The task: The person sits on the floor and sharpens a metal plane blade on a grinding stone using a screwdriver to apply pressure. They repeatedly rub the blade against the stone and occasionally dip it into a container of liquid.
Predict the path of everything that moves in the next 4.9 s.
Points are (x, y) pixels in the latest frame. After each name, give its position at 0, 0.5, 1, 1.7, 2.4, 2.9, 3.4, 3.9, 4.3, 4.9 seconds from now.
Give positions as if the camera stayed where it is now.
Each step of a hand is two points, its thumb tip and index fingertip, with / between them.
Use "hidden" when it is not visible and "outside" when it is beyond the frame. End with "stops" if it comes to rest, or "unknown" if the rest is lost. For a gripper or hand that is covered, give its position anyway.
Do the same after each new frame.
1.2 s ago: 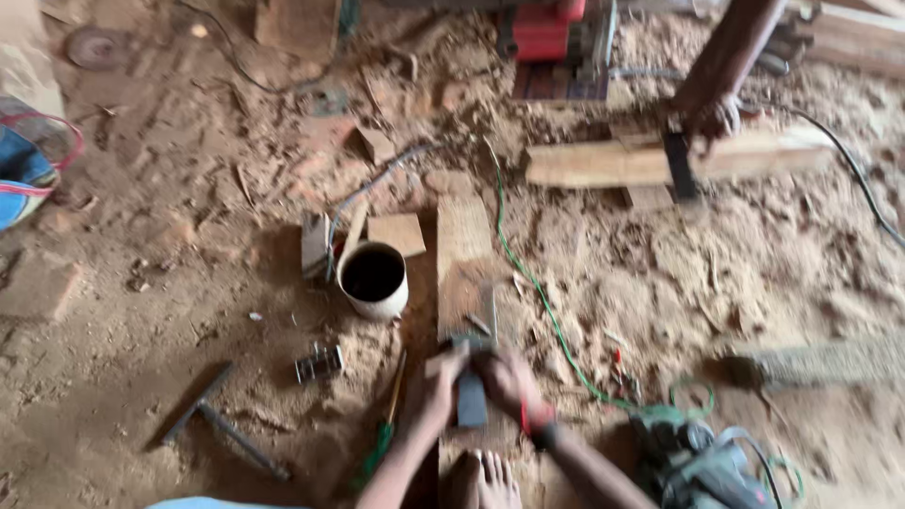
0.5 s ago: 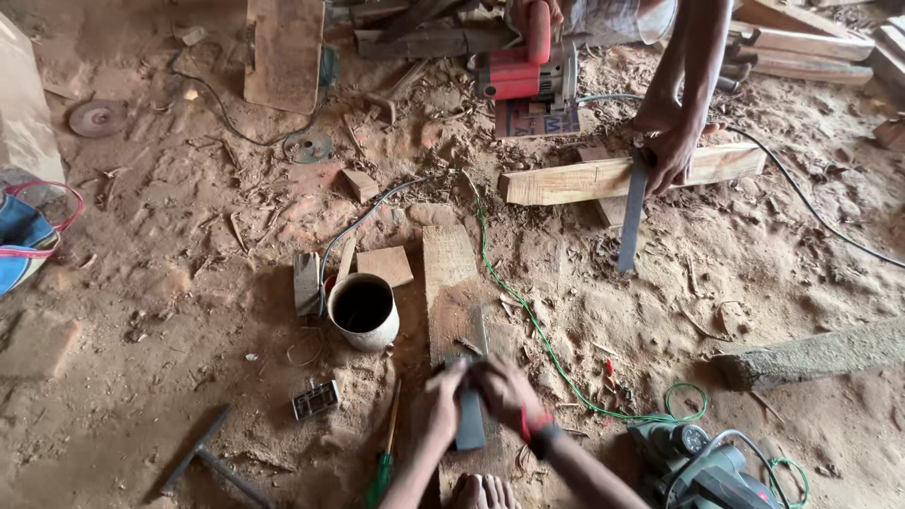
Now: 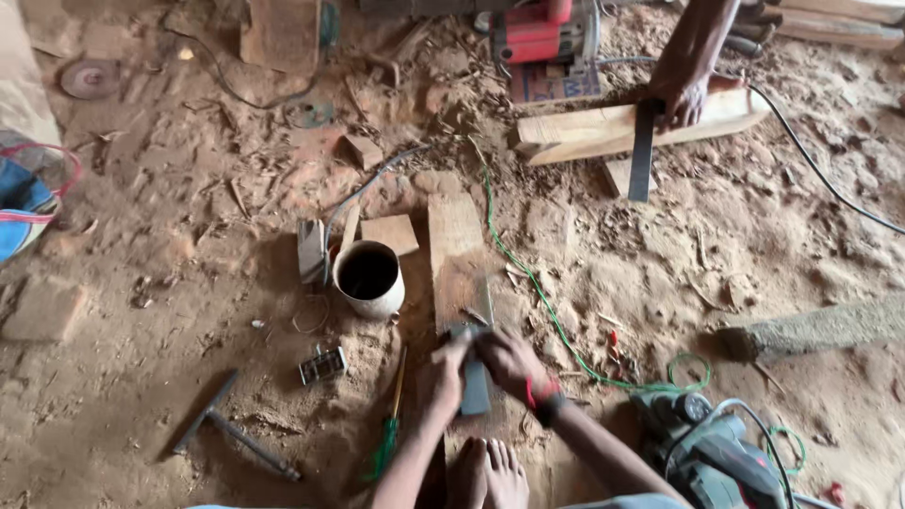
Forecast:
metal plane blade: (468, 334) (467, 328) (465, 338) (479, 403) (470, 344) (472, 337) (475, 345) (475, 347) (469, 329) (479, 346)
left hand: (452, 350)/(463, 346) (454, 348)/(470, 330) (455, 344)/(463, 329) (462, 398)/(480, 387) (458, 360)/(470, 341) (457, 357)/(474, 339) (461, 366)/(473, 335) (455, 372)/(471, 345) (460, 356)/(474, 336) (461, 363)/(479, 348)
right hand: (486, 362)/(480, 358) (484, 343)/(479, 340) (479, 350)/(476, 343) (496, 402)/(491, 384) (489, 357)/(484, 349) (496, 352)/(491, 344) (502, 370)/(493, 346) (497, 368)/(491, 354) (494, 362)/(484, 346) (496, 373)/(491, 359)

